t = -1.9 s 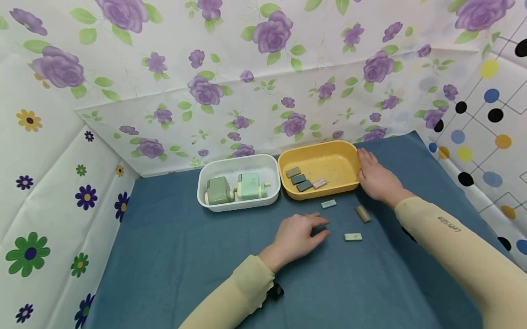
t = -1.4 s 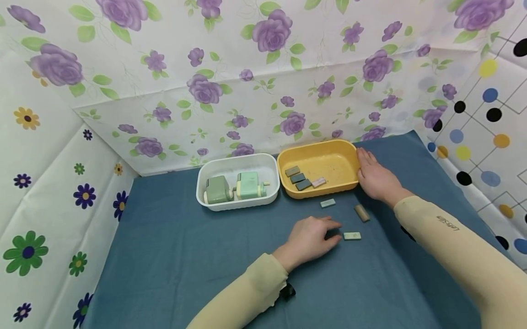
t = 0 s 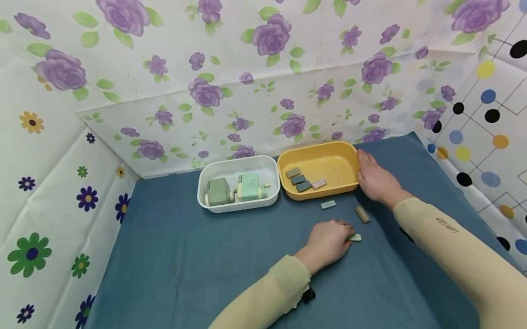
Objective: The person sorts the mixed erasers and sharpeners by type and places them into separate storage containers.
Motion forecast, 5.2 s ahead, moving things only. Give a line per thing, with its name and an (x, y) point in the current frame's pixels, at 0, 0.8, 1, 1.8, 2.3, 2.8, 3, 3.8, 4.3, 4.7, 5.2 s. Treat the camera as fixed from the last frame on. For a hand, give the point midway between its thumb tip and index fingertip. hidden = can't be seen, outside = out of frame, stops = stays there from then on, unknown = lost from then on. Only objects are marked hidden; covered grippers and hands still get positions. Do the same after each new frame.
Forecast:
pale green eraser: (354, 238) (353, 238) (353, 239) (353, 239) (353, 239) (353, 239) (354, 238) (351, 235) (347, 216) (343, 200) (331, 189)
left hand: (348, 237) (346, 235) (346, 235) (346, 236) (346, 236) (346, 237) (346, 237) (344, 233) (340, 214) (335, 199) (326, 188)

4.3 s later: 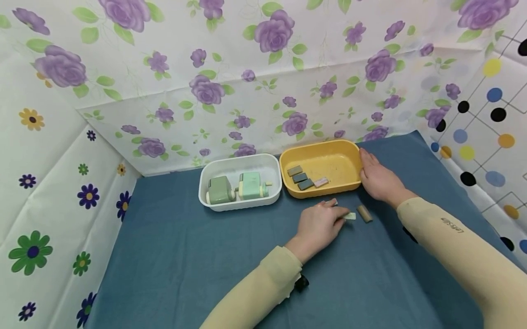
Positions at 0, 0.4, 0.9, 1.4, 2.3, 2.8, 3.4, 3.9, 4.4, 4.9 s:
pale green eraser: (349, 216) (345, 200) (334, 188) (325, 184) (313, 173) (316, 171) stops
left hand: (342, 214) (338, 198) (328, 187) (319, 183) (309, 172) (310, 170) (315, 164) (315, 165) (330, 177) (343, 204)

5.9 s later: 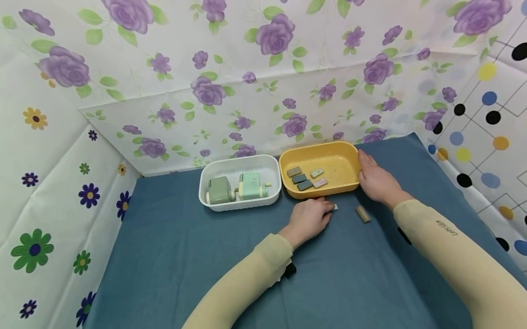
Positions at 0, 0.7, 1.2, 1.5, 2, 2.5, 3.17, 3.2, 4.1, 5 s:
light blue eraser: (333, 207) (332, 215) (332, 215) (333, 214) (335, 204) (329, 187) (316, 179) (315, 179) (328, 174) (342, 181)
left hand: (329, 209) (326, 213) (327, 213) (328, 212) (330, 204) (324, 187) (310, 179) (310, 178) (324, 174) (337, 174)

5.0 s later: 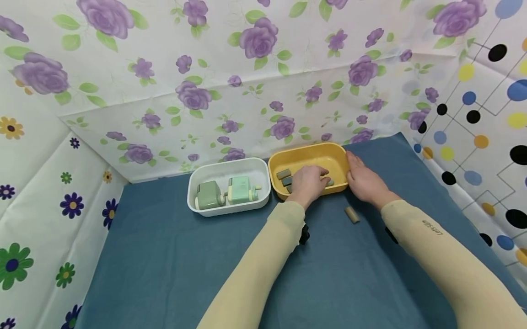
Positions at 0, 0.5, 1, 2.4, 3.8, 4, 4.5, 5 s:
left hand: (325, 175) (318, 173) (317, 175) (338, 210) (345, 217) (345, 217) (341, 219) (340, 220)

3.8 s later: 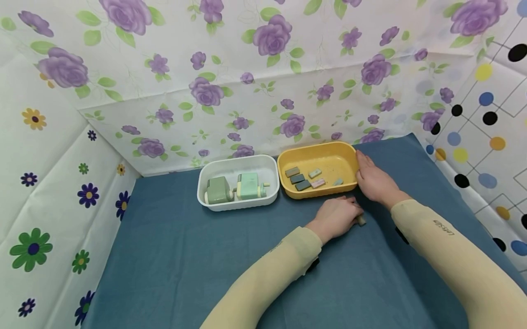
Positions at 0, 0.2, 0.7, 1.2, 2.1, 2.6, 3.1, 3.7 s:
brown eraser: (360, 219) (359, 220) (358, 222) (356, 222) (347, 217) (345, 202) (333, 178) (329, 174)
left hand: (354, 216) (354, 217) (349, 219) (348, 219) (340, 214) (337, 201) (326, 178) (324, 175)

